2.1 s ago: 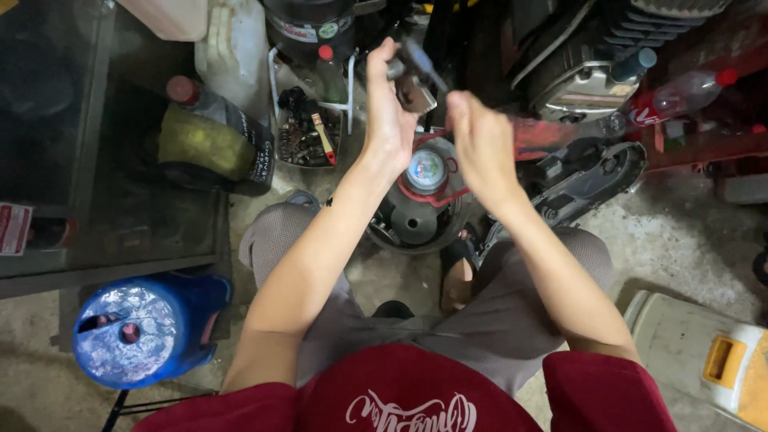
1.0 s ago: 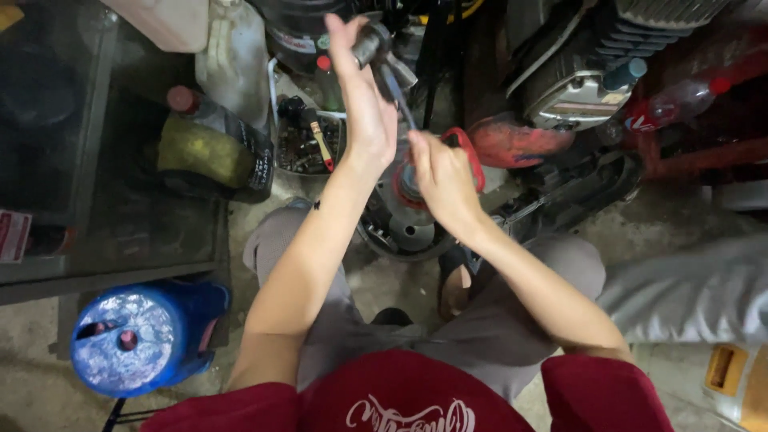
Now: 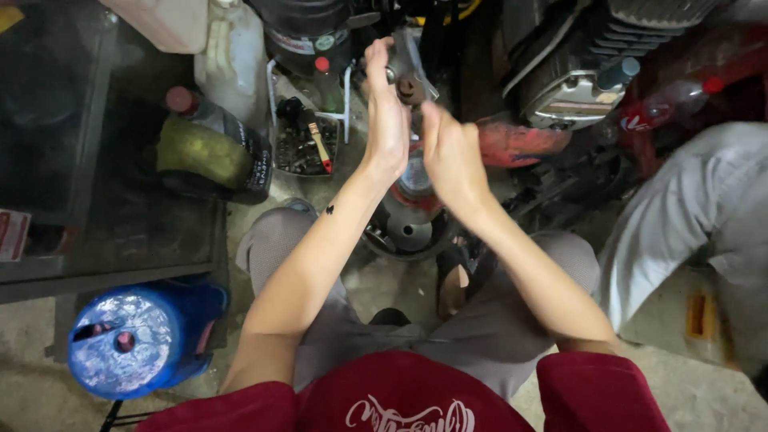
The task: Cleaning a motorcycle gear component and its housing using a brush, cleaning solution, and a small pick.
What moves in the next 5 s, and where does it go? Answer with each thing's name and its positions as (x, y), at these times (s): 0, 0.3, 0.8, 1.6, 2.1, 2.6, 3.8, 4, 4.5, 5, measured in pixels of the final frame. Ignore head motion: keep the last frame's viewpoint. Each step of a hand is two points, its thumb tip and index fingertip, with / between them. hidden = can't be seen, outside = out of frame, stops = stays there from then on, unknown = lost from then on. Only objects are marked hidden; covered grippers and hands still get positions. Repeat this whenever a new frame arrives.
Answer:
metal sector gear with shaft: (409, 84) (402, 73) (402, 72) (412, 86) (392, 81) (397, 85) (403, 75) (395, 75) (393, 83) (409, 107)
blue toothbrush: (426, 84) (411, 100) (415, 98) (443, 96) (443, 95) (428, 95) (445, 120) (452, 109) (443, 118) (461, 129)
left hand: (375, 48)/(401, 37) (371, 46)/(396, 50) (368, 49)/(390, 55) (384, 53)/(401, 66) (348, 56)/(359, 51) (351, 60)/(371, 52) (382, 36)/(395, 66) (365, 30)/(369, 72) (368, 36)/(394, 69) (416, 57)/(420, 94)
right hand: (426, 115)/(419, 123) (418, 128)/(412, 134) (421, 127)/(415, 141) (454, 100)/(467, 110) (454, 100)/(468, 116) (438, 99)/(451, 116) (445, 123)/(451, 128) (462, 107)/(470, 121) (450, 116)/(462, 123) (457, 128)/(475, 120)

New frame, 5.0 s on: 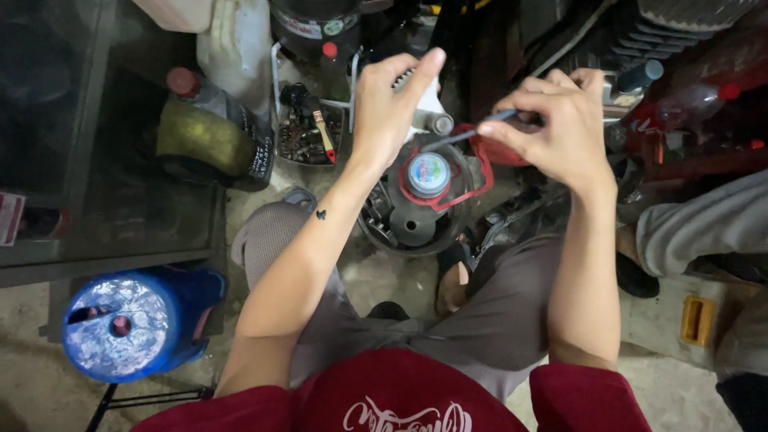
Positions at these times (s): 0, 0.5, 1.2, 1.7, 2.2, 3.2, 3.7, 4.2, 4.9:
metal sector gear with shaft: (426, 106) (433, 122) (442, 136) (443, 145) (440, 140) (435, 140) (430, 138) (427, 136) (404, 80)
blue toothbrush: (478, 130) (485, 144) (489, 153) (477, 163) (491, 136) (525, 114) (484, 140) (515, 94) (461, 90)
left hand: (438, 54)/(438, 92) (459, 73)/(442, 109) (474, 95)/(451, 132) (477, 106)/(454, 140) (466, 94)/(433, 123) (464, 94)/(429, 131) (458, 93)/(415, 119) (452, 83)/(422, 122) (386, 57)/(363, 56)
right hand: (473, 129)/(492, 121) (488, 141)/(505, 130) (494, 151)/(504, 142) (483, 160)/(488, 146) (493, 133)/(504, 127) (529, 116)/(539, 114) (487, 137)/(500, 128) (522, 95)/(535, 100) (478, 121)/(464, 76)

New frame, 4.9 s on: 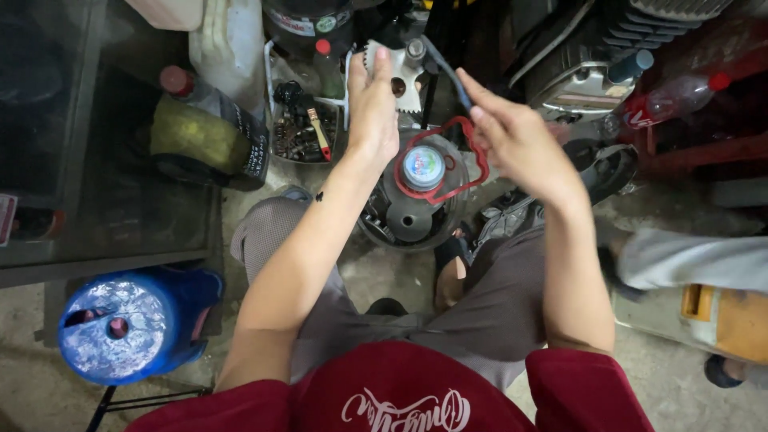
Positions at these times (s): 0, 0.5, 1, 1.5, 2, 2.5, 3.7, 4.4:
metal sector gear with shaft: (400, 74) (412, 77) (382, 56) (422, 76) (411, 74) (400, 63) (421, 77) (410, 70)
blue toothbrush: (456, 82) (446, 94) (467, 61) (441, 74) (431, 83) (498, 62) (473, 118) (524, 89)
left hand: (381, 51)/(358, 51) (391, 56)/(395, 56) (368, 41)/(356, 37) (410, 68)/(379, 66) (401, 65)/(381, 65) (391, 54)/(377, 47) (400, 42)/(432, 47) (381, 38)/(412, 40)
right hand: (473, 112)/(459, 68) (451, 116)/(448, 67) (482, 106)/(479, 58) (462, 100)/(448, 64) (455, 116)/(445, 73) (512, 90)/(504, 61) (491, 117)/(486, 121) (536, 99)/(522, 109)

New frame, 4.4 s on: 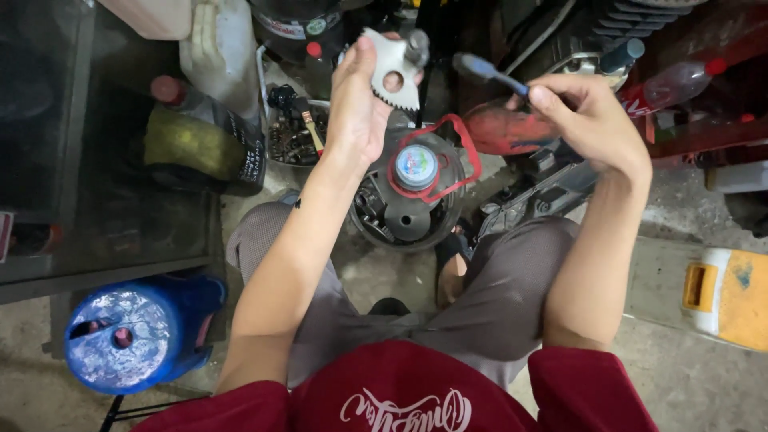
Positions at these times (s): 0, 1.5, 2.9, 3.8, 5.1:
metal sector gear with shaft: (395, 70) (421, 114) (442, 139) (441, 133) (434, 124)
blue toothbrush: (510, 83) (504, 76) (461, 151) (464, 149) (459, 131)
left hand: (363, 39)/(395, 40) (405, 40)/(421, 104) (437, 105)/(412, 131) (429, 101)/(407, 127) (413, 79)/(414, 113)
right hand: (522, 93)/(509, 103) (528, 83)/(503, 109) (480, 119)/(483, 126) (492, 116)/(485, 118) (493, 98)/(495, 109)

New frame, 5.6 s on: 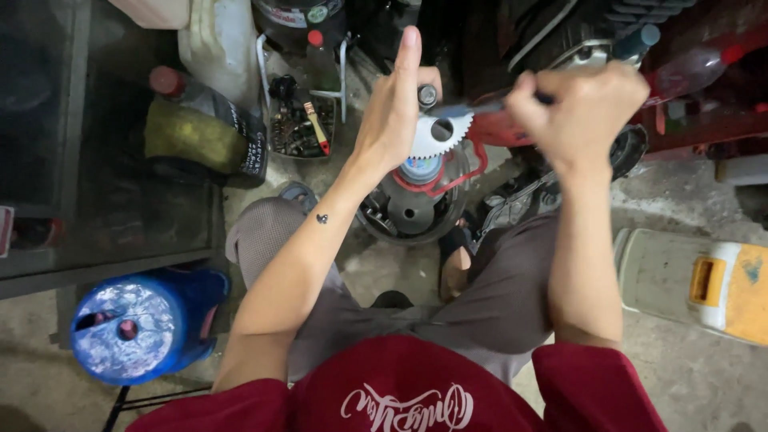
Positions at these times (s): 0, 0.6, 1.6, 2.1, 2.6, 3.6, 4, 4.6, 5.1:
metal sector gear with shaft: (437, 127) (432, 123) (421, 78) (413, 76) (413, 86) (410, 92) (417, 96) (411, 84) (400, 75)
blue toothbrush: (492, 106) (513, 90) (465, 79) (470, 91) (507, 59) (497, 86) (476, 99) (474, 99) (477, 89)
left hand: (409, 41)/(428, 121) (434, 48)/(424, 113) (377, 29)/(393, 74) (370, 29)/(381, 73) (378, 50)/(374, 82) (387, 45)/(406, 82) (395, 50)/(414, 86) (389, 46)/(391, 85) (363, 38)/(384, 67)
right hand: (518, 82)/(522, 92) (553, 68)/(558, 92) (518, 59)/(517, 109) (531, 63)/(532, 109) (558, 41)/(553, 94) (547, 58)/(545, 108) (521, 68)/(527, 116) (517, 71)/(519, 127) (528, 61)/(528, 113)

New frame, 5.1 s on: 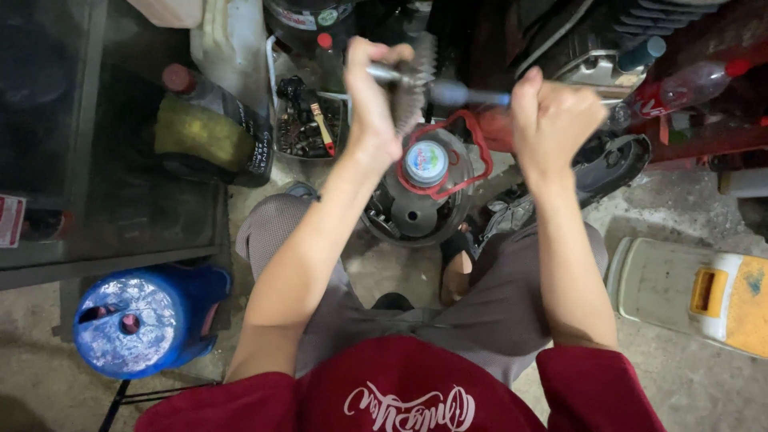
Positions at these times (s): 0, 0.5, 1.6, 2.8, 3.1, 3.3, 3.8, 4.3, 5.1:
metal sector gear with shaft: (412, 82) (406, 88) (413, 98) (440, 101) (436, 101) (429, 102) (423, 97) (425, 101) (430, 125)
blue toothbrush: (486, 97) (482, 95) (530, 102) (474, 114) (455, 138) (539, 55) (526, 102) (574, 43) (527, 71)
left hand: (377, 45)/(397, 74) (386, 47)/(390, 86) (399, 53)/(400, 92) (426, 67)/(434, 94) (423, 68)/(417, 102) (419, 69)/(410, 96) (413, 65)/(407, 91) (414, 60)/(418, 97) (418, 72)/(436, 115)
right hand: (537, 72)/(536, 122) (534, 60)/(534, 119) (593, 68)/(576, 121) (549, 68)/(542, 114) (534, 101)/(534, 112) (607, 45)/(588, 86) (586, 84)/(574, 105) (598, 50)/(544, 81) (534, 93)/(519, 62)

